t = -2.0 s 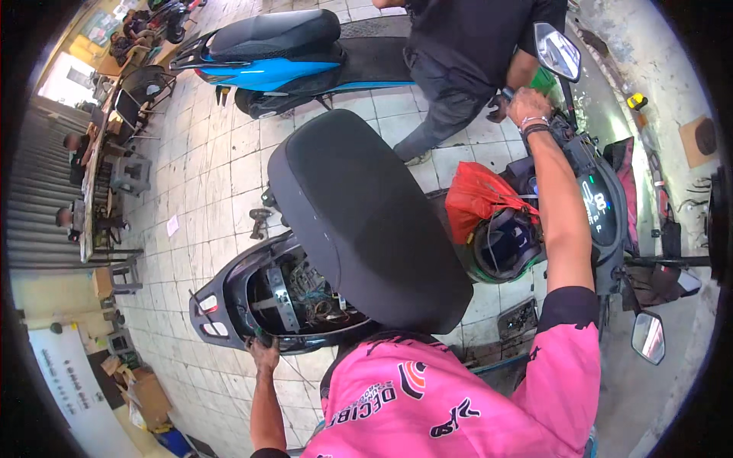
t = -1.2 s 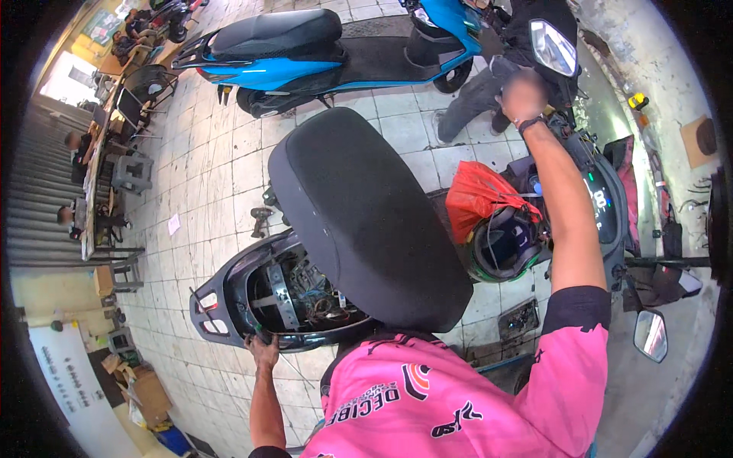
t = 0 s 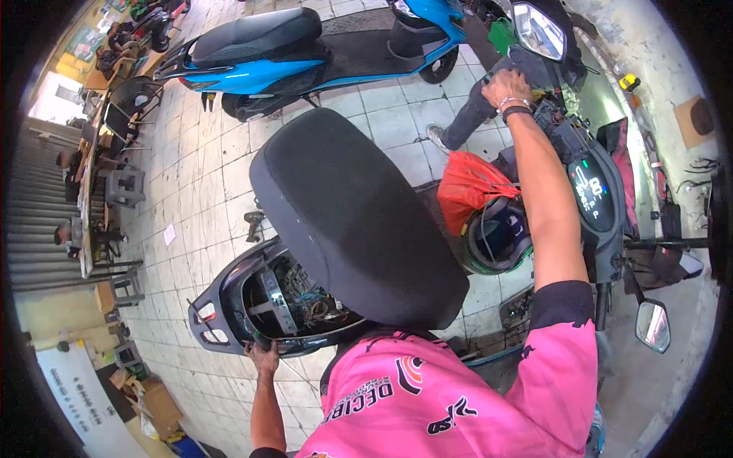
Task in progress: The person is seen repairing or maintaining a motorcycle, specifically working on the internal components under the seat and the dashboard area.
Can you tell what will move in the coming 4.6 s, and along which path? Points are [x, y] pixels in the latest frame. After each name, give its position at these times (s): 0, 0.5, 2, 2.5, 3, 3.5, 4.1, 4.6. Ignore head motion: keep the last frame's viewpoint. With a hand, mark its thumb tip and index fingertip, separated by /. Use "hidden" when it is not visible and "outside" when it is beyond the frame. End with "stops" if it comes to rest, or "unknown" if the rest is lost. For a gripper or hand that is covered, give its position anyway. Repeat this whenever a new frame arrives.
right hand: [490, 82]/[502, 75] [487, 83]/[499, 71] [485, 79]/[498, 70] [490, 78]/[505, 61] [495, 81]/[505, 72] [494, 80]/[506, 74] [489, 85]/[506, 77] [502, 86]/[510, 81]

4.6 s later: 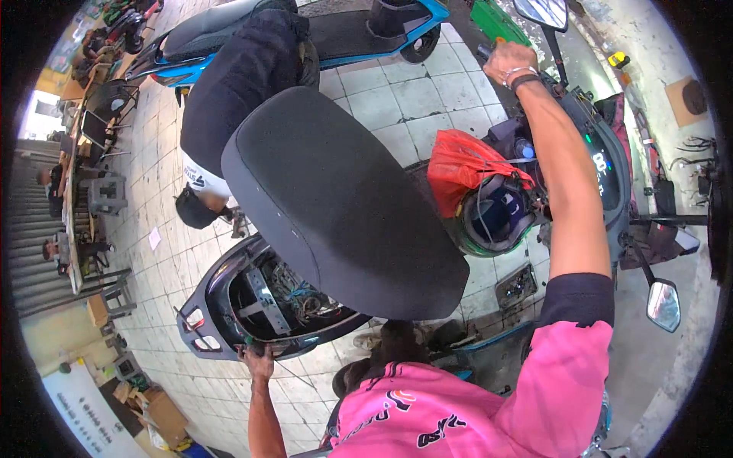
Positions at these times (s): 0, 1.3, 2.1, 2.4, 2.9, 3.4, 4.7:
screwdriver with green and black handle: [259, 349] [250, 330] [249, 331] [248, 329] [250, 334] [252, 331] [265, 330]
left hand: [270, 343]/[257, 337] [260, 323]/[255, 322] [261, 324]/[256, 321] [259, 323]/[252, 320] [263, 328]/[259, 326] [265, 327]/[257, 323] [273, 328]/[261, 322]
right hand: [494, 58]/[502, 54] [591, 259]/[604, 257] [595, 257]/[619, 255] [589, 265]/[594, 262] [591, 258]/[601, 261] [596, 264]/[602, 266] [600, 251]/[610, 245]

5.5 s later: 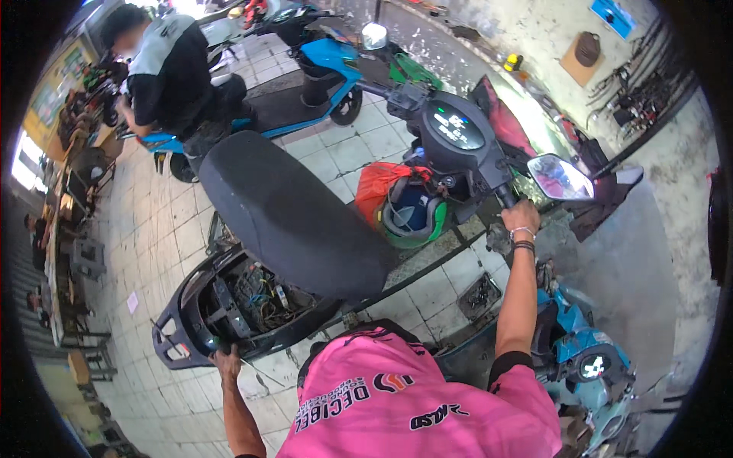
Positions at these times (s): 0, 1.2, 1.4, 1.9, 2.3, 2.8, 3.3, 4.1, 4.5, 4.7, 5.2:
screwdriver with green and black handle: [226, 349] [233, 355] [237, 360] [236, 356] [236, 351] [235, 352] [220, 345] [223, 345] [242, 390] [248, 392] [243, 381]
left hand: [236, 342]/[229, 342] [241, 347]/[234, 344] [245, 351]/[236, 352] [243, 348]/[236, 352] [242, 346]/[239, 350] [241, 346]/[238, 344] [220, 340]/[226, 338] [235, 346]/[234, 345] [249, 389]/[248, 385] [253, 392]/[259, 393] [254, 380]/[254, 375]
right hand: [510, 207]/[521, 203] [374, 93]/[381, 88] [375, 90]/[384, 85] [372, 92]/[383, 87] [372, 90]/[383, 81] [289, 182]/[300, 178] [257, 359]/[259, 339] [383, 333]/[387, 334] [373, 276]/[373, 277] [365, 281]/[365, 285] [364, 300]/[370, 302]

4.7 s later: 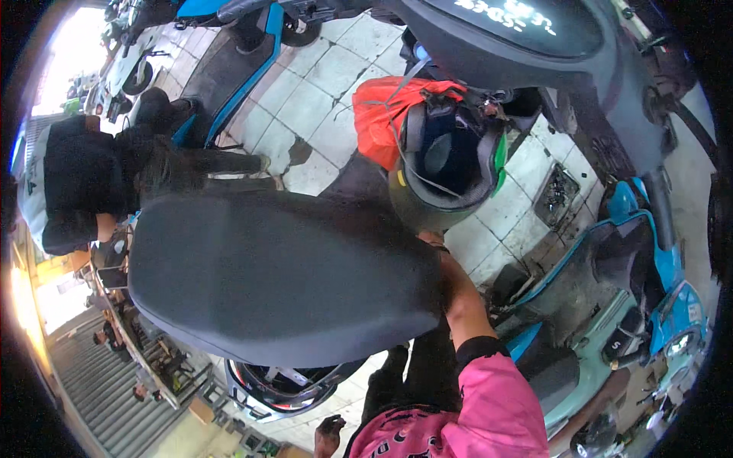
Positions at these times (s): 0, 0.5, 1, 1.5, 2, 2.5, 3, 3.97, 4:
screwdriver with green and black handle: [333, 424] [325, 420] [246, 408] [225, 348] stops
black plastic electrical module with wires: [285, 326] [285, 326] [285, 326] [301, 307] [297, 315] [297, 325] [294, 314] stops
left hand: [338, 422]/[344, 419] [334, 415]/[333, 408] [249, 404]/[250, 399] [221, 344]/[225, 341] [225, 342]/[231, 339] stops
right hand: [418, 232]/[420, 235] [424, 256]/[432, 253] [321, 360]/[328, 351] [307, 318]/[325, 303] [306, 321]/[308, 307] [307, 337]/[303, 315] [290, 314]/[294, 302] [293, 324]/[294, 296] [294, 323]/[296, 293]

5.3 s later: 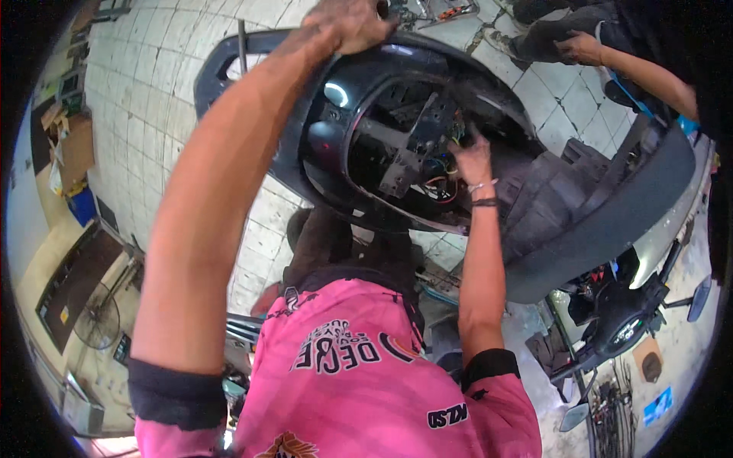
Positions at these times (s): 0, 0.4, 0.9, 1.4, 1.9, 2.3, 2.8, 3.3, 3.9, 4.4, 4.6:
screwdriver with green and black handle: [383, 10] [371, 5] outside outside outside [422, 251] [426, 209] [433, 216] hidden hidden hidden
left hand: [396, 17]/[374, 12] [395, 12]/[373, 8] [390, 8]/[371, 15] [366, 3]/[353, 5] outside [418, 257]/[423, 250] [436, 212]/[427, 205] [445, 213]/[437, 210] [384, 228]/[378, 218] [364, 226]/[372, 208] [357, 214]/[367, 197]
right hand: [446, 135]/[463, 113] [447, 139]/[446, 132] [430, 134]/[429, 116] [407, 131]/[406, 128] [437, 240]/[440, 237] [446, 202]/[452, 205] [455, 203]/[459, 205] [448, 228]/[452, 224] [454, 211]/[461, 211] [448, 222]/[453, 221] [432, 238]/[435, 234]

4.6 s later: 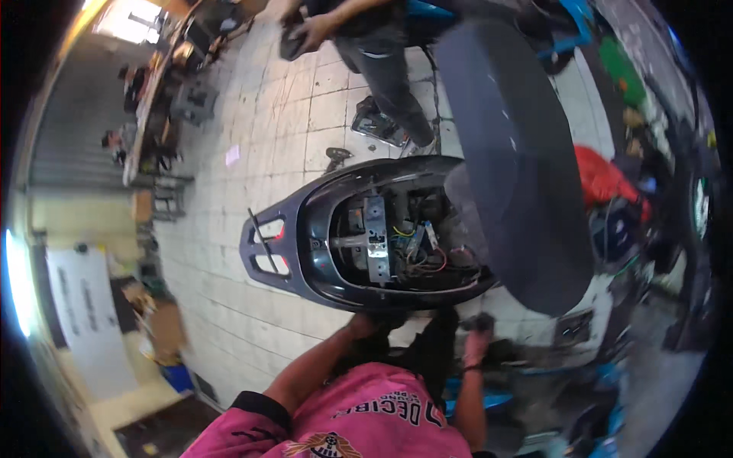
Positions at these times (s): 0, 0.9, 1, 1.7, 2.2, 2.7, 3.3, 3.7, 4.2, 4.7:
left hand: [391, 319]/[396, 304] [363, 267]/[372, 261] [365, 257]/[371, 256] [365, 254]/[370, 258] [372, 252]/[380, 257] [373, 283]/[377, 280] [391, 343]/[395, 342] [398, 343]/[402, 340] [396, 345]/[401, 340] [387, 342]/[396, 340]
right hand: [477, 314]/[481, 310] [361, 220]/[360, 210] [367, 221]/[365, 212] [370, 221]/[367, 205] [372, 218]/[370, 204] [352, 226]/[350, 219] [366, 256]/[367, 251] [368, 244]/[373, 244] stops

